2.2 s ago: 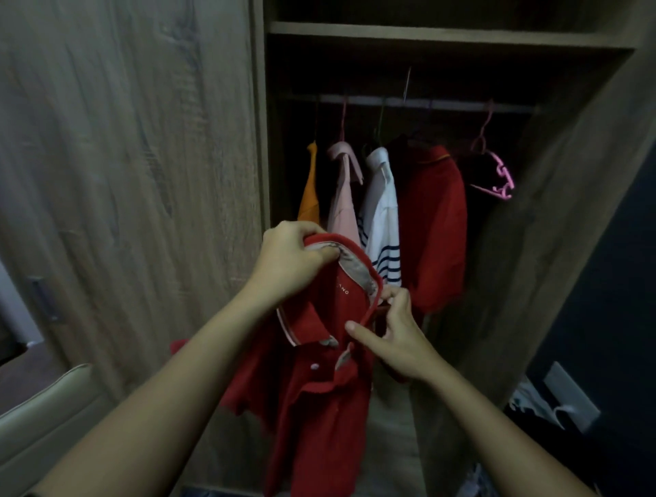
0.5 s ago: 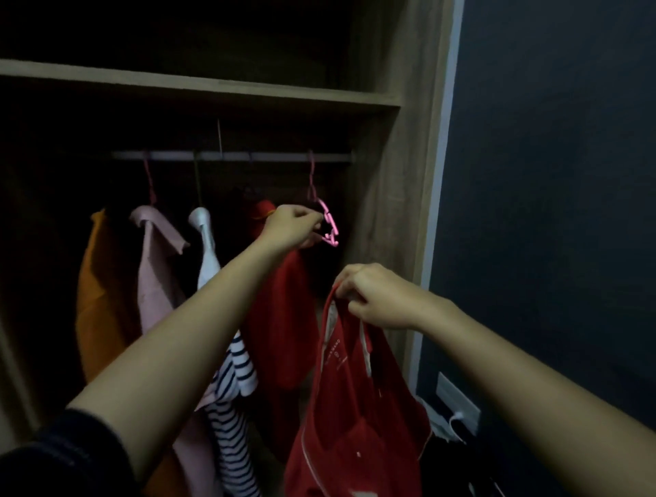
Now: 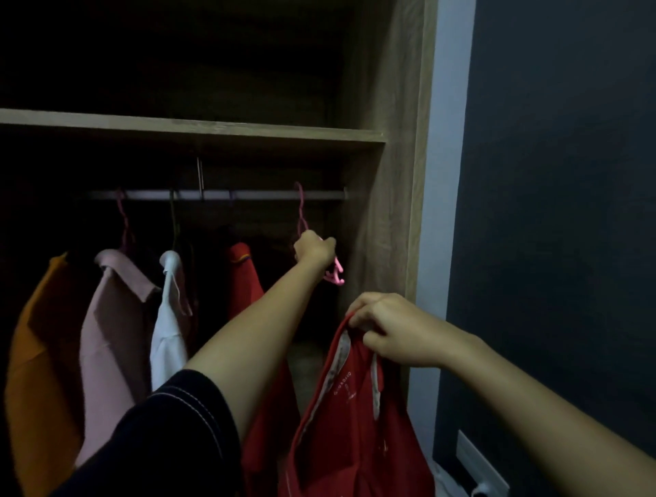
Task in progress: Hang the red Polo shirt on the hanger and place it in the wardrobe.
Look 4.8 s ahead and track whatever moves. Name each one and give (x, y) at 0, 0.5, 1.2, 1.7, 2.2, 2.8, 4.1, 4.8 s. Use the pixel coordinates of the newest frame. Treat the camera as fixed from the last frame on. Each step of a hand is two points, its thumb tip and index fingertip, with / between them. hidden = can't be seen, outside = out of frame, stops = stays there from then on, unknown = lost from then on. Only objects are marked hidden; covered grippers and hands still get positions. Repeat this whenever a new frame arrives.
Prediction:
red polo shirt with white trim: (359, 441) (341, 479) outside outside outside outside outside outside
pink plastic hanger: (313, 246) (287, 264) outside outside outside outside outside outside
left hand: (328, 240)/(319, 241) (286, 286)/(295, 271) outside outside outside outside outside outside
right hand: (365, 328)/(346, 323) (351, 353)/(338, 346) (304, 430)/(293, 391) outside/(53, 454) outside outside/(199, 469) outside (123, 482)/(171, 460)

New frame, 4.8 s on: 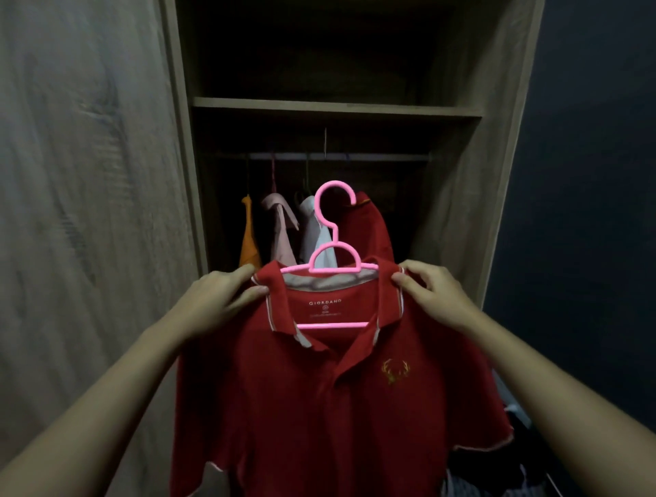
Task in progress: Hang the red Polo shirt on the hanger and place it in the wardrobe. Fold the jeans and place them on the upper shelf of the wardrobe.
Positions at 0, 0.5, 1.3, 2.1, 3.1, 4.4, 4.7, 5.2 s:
red polo shirt with white trim: (333, 410) (339, 416) (413, 329) (418, 262) (420, 258) hidden hidden hidden
pink plastic hanger: (334, 272) (354, 281) (427, 222) (400, 172) (395, 190) hidden hidden hidden
left hand: (264, 290)/(250, 285) (281, 298)/(279, 295) (381, 224)/(378, 233) (378, 227)/(361, 195) (337, 278)/(312, 258) outside outside outside
right hand: (394, 272)/(393, 279) (409, 289)/(402, 287) (399, 243)/(411, 236) (401, 191)/(397, 185) (353, 221)/(343, 219) outside outside outside

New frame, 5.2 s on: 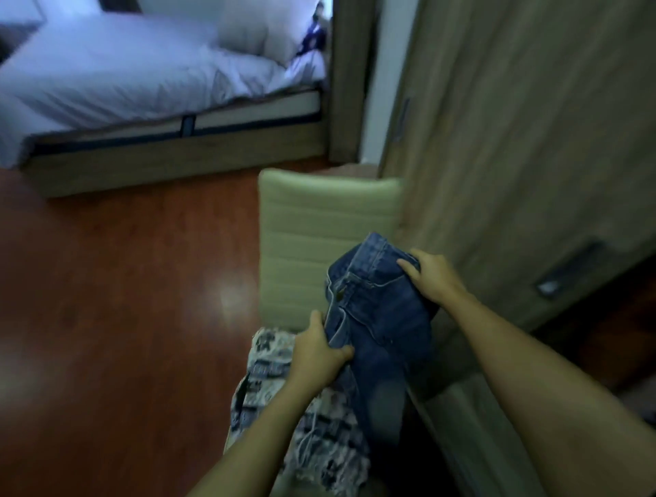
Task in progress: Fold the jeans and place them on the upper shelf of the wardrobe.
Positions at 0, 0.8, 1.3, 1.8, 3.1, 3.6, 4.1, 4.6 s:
blue jeans: (379, 338) outside hidden hidden outside outside outside (646, 452)

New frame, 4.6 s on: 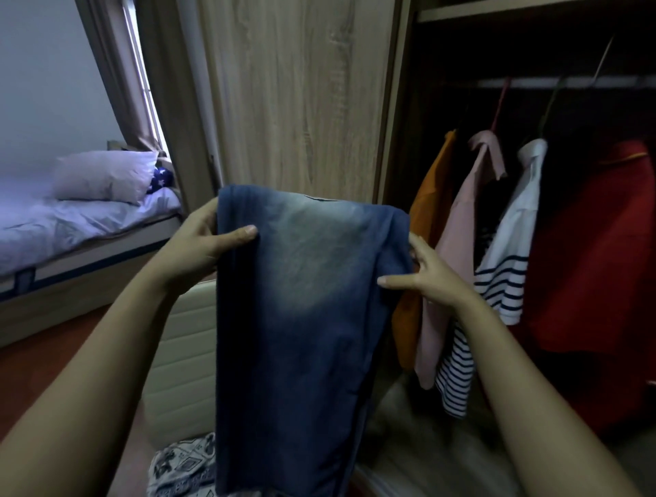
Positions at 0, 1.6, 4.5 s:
blue jeans: (302, 343) (301, 337) (297, 356)
left hand: (260, 230)/(258, 205) (229, 236)/(234, 209) (214, 291)/(195, 229)
right hand: (378, 283)/(381, 230) (383, 258)/(376, 197) (353, 249)/(334, 244)

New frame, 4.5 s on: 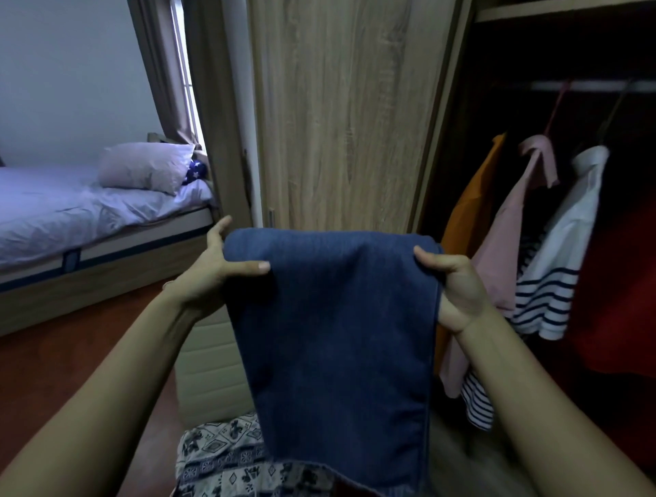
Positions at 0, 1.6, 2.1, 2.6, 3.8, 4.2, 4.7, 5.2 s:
blue jeans: (343, 354) (284, 296) (303, 332) (334, 301) (361, 302) (351, 272) (451, 274) outside
right hand: (406, 252)/(385, 246) (374, 239)/(369, 241) (370, 280)/(378, 259) (421, 295)/(449, 206) (444, 234)/(438, 241) (405, 297)/(412, 273) (507, 290)/(529, 268) outside

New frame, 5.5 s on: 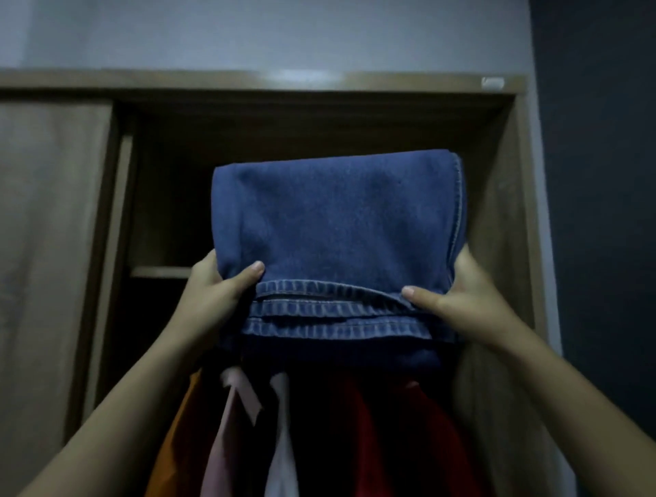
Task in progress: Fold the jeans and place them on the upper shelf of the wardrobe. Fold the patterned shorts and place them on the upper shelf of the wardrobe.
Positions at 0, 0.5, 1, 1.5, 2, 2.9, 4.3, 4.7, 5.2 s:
blue jeans: (340, 256) (354, 265) (364, 240) (388, 257) (399, 253) hidden hidden hidden hidden
left hand: (265, 256)/(261, 243) (325, 236)/(311, 232) (319, 247)/(333, 212) (351, 263)/(349, 239) (317, 296)/(313, 262) unknown
right hand: (401, 281)/(428, 217) (389, 242)/(383, 237) (418, 251)/(390, 217) (459, 279)/(414, 241) (392, 335)/(363, 271) unknown

